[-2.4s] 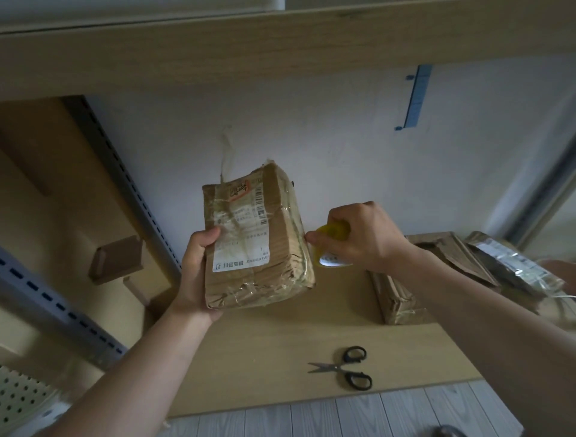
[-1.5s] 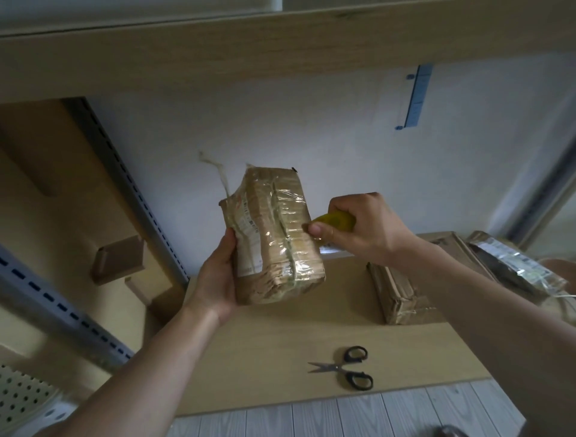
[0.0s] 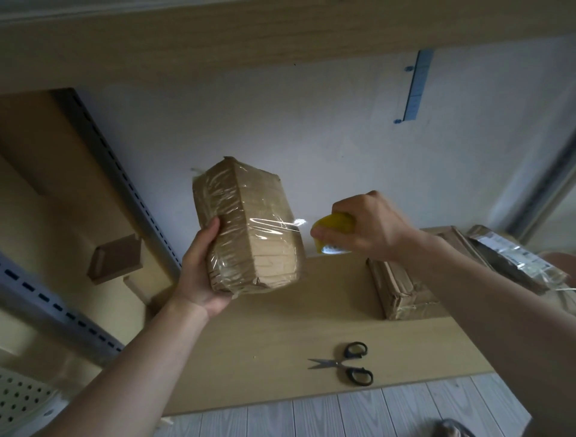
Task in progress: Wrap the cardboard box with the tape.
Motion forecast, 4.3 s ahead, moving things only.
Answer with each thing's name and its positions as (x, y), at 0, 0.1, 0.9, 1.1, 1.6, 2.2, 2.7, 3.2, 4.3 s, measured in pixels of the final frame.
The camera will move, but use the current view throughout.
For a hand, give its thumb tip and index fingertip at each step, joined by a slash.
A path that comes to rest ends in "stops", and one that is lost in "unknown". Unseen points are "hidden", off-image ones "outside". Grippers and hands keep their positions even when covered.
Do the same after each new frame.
small taped cardboard box: (248, 227) (250, 225) (276, 236) (268, 232) (241, 220) (241, 215) (258, 220) (278, 239) (231, 209)
yellowish roll of clear tape: (336, 233) (331, 236) (337, 235) (333, 232) (342, 217) (335, 232) (331, 243) (331, 244) (342, 230)
left hand: (229, 226)/(253, 213) (228, 226)/(257, 215) (252, 220)/(260, 209) (257, 233)/(248, 206) (213, 215)/(229, 209) (206, 216)/(232, 215) (212, 214)/(262, 215) (272, 234)/(278, 221) (208, 212)/(240, 201)
right hand: (314, 227)/(350, 233) (309, 229)/(344, 236) (308, 235)/(343, 230) (313, 217)/(337, 228) (339, 203)/(362, 219) (310, 220)/(351, 230) (308, 227)/(340, 239) (300, 233)/(333, 239) (325, 223)/(361, 232)

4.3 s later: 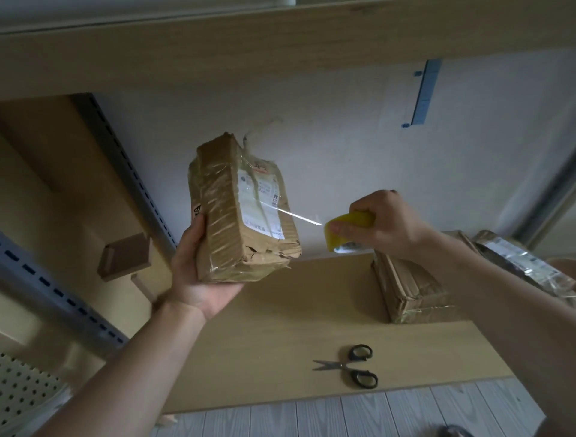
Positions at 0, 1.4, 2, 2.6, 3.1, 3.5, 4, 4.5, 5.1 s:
small taped cardboard box: (242, 210) (282, 245) (258, 215) (260, 210) (271, 217) (281, 231) (246, 216) (229, 210) (249, 202)
yellowish roll of clear tape: (350, 232) (345, 254) (343, 229) (354, 238) (335, 249) (334, 250) (316, 232) (333, 242) (326, 244)
left hand: (220, 212)/(250, 201) (267, 247)/(272, 240) (231, 219)/(239, 215) (222, 221)/(246, 214) (241, 231)/(275, 225) (262, 230)/(278, 227) (241, 225)/(253, 219) (213, 213)/(236, 206) (212, 212)/(259, 202)
right hand: (334, 225)/(369, 235) (320, 254)/(351, 257) (345, 209)/(372, 231) (331, 230)/(374, 241) (309, 233)/(351, 247) (304, 245)/(348, 249) (325, 208)/(351, 236) (318, 224)/(361, 240) (308, 229)/(341, 249)

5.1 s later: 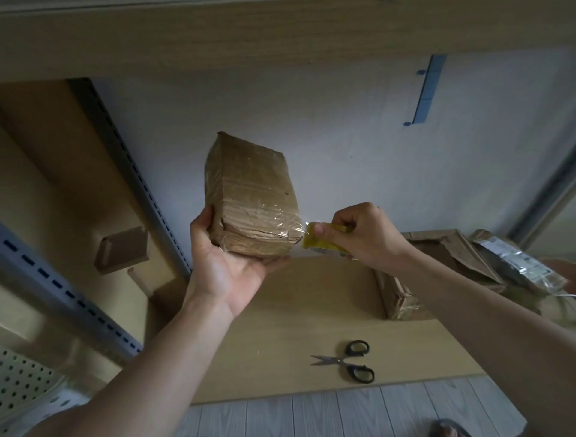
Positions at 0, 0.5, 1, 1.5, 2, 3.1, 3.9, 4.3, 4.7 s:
small taped cardboard box: (253, 196) (274, 206) (280, 216) (257, 204) (266, 205) (266, 233) (238, 199) (233, 207) (265, 211)
yellowish roll of clear tape: (329, 240) (342, 237) (348, 234) (358, 222) (334, 239) (334, 237) (335, 256) (341, 247) (326, 254)
left hand: (216, 206)/(263, 197) (243, 227)/(274, 221) (256, 219)/(270, 221) (220, 217)/(248, 210) (234, 228)/(266, 219) (236, 227)/(271, 222) (209, 218)/(255, 196) (199, 224)/(243, 201) (244, 229)/(281, 209)
right hand: (312, 225)/(344, 245) (317, 226)/(347, 242) (326, 222)/(357, 232) (348, 204)/(380, 220) (317, 225)/(347, 241) (332, 197)/(359, 230) (311, 235)/(351, 252) (323, 228)/(358, 247) (309, 239)/(341, 257)

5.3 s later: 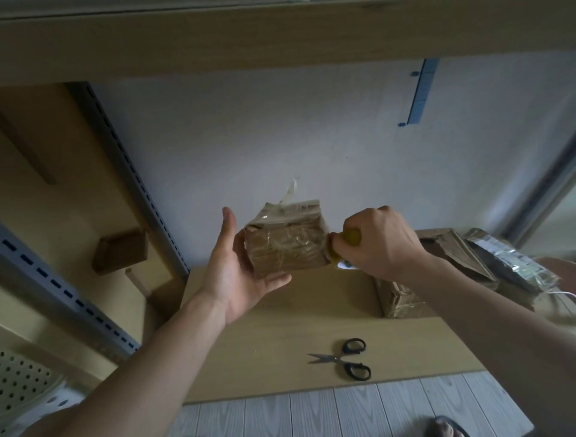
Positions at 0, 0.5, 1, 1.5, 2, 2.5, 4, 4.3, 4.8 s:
small taped cardboard box: (287, 239) (263, 235) (214, 208) (233, 197) (251, 195) (261, 190) (253, 223) (257, 211) (238, 205)
yellowish roll of clear tape: (347, 249) (340, 241) (368, 263) (382, 251) (337, 263) (312, 262) (315, 250) (310, 255) (313, 297)
left hand: (235, 213)/(277, 226) (237, 231)/(257, 227) (183, 221)/(213, 207) (195, 216)/(231, 205) (237, 225)/(276, 209) (270, 227)/(287, 215) (272, 219)/(256, 224) (281, 214)/(279, 224) (233, 194)/(255, 204)
right hand: (337, 235)/(365, 250) (331, 213)/(363, 240) (338, 225)/(377, 241) (352, 224)/(392, 234) (311, 235)/(352, 251) (291, 240)/(329, 260) (312, 228)/(319, 250) (303, 242)/(307, 262) (301, 284)/(314, 317)

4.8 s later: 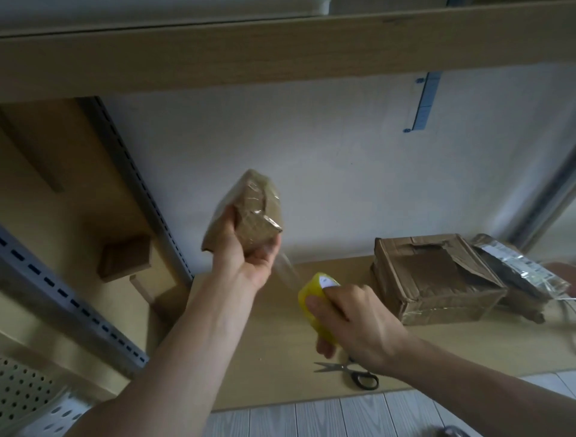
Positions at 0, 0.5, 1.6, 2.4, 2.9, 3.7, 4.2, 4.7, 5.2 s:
small taped cardboard box: (245, 213) (273, 220) (299, 232) (316, 257) (307, 255) (296, 246) (289, 250) (299, 262) (314, 269)
yellowish roll of clear tape: (322, 306) (345, 262) (408, 200) (392, 231) (393, 249) (395, 232) (400, 235) (394, 232) (380, 255)
left hand: (240, 201)/(262, 211) (248, 218)/(276, 228) (266, 240)/(290, 256) (280, 266)/(296, 291) (236, 225)/(269, 227) (254, 217)/(285, 226) (237, 217)/(279, 223) (247, 226)/(290, 233) (301, 262)/(315, 265)
right hand: (309, 293)/(324, 327) (330, 265)/(362, 284) (382, 217)/(394, 208) (379, 244)/(378, 230) (370, 252)/(382, 263) (375, 230)/(396, 235) (394, 215)/(416, 232) (374, 229)/(413, 238) (341, 232)/(386, 246)

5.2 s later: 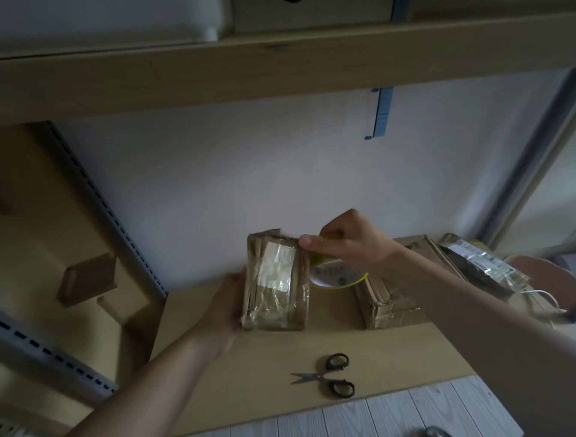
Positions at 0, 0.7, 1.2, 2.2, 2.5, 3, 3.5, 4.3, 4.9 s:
small taped cardboard box: (276, 281) (265, 290) (252, 274) (257, 275) (257, 276) (293, 301) (313, 354) (290, 350) (294, 336)
yellowish roll of clear tape: (337, 264) (317, 275) (314, 254) (343, 236) (341, 234) (340, 239) (323, 267) (336, 261) hidden
left hand: (263, 275)/(278, 277) (307, 297)/(252, 243) (260, 270)/(231, 234) (224, 278)/(232, 243) (212, 292)/(232, 251) (272, 317)/(260, 256) (314, 339)/(313, 290) (267, 370)/(304, 281) (292, 333)/(295, 258)
right hand: (296, 243)/(344, 254) (280, 254)/(321, 266) (311, 239)/(333, 263) (322, 230)/(367, 240) (317, 226)/(355, 243) (312, 234)/(360, 241) (294, 279)/(343, 258) (313, 243)/(349, 250) (295, 245)/(288, 262)

